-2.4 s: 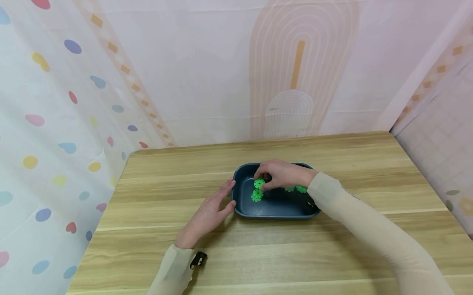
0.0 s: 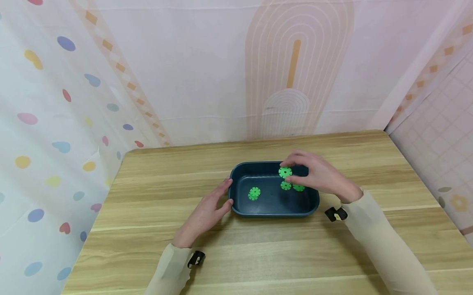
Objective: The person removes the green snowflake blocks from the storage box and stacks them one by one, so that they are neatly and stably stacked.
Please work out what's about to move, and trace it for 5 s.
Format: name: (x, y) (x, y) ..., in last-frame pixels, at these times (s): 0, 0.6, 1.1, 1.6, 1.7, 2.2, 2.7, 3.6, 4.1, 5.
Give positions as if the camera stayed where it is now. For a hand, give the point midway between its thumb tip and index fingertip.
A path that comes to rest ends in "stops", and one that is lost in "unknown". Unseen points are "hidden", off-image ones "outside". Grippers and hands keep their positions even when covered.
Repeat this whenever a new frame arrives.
green snowflake block: (285, 172) (297, 171) (306, 172) (316, 171) (317, 171) (325, 173) (331, 176) (334, 179) (333, 181) (331, 183)
right hand: (272, 174) (285, 174) (293, 174) (302, 173) (304, 173) (312, 175) (317, 177) (321, 181) (320, 182) (318, 185)

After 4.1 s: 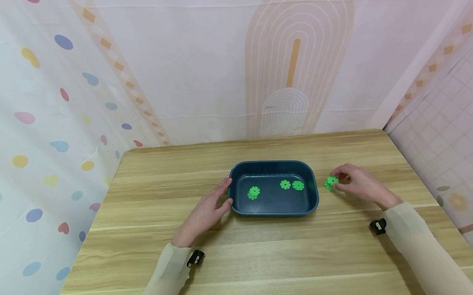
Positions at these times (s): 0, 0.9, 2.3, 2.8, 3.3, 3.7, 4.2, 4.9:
right hand: (320, 181) (318, 184) (316, 184) (316, 184) (318, 176) (318, 174) (306, 174) (278, 174)

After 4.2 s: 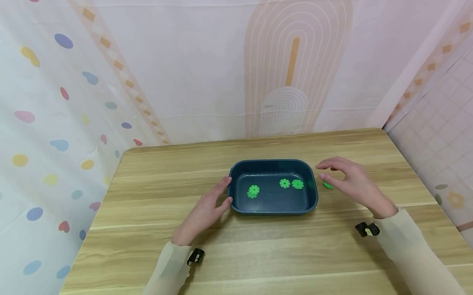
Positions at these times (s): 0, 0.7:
right hand: (305, 172) (277, 172)

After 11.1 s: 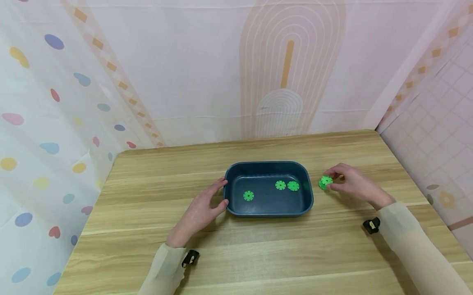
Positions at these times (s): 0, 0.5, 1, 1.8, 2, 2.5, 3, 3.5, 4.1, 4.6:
right hand: (314, 181) (313, 182) (312, 183) (311, 184) (312, 184) (310, 185) (311, 183) (311, 173) (281, 181) (259, 187)

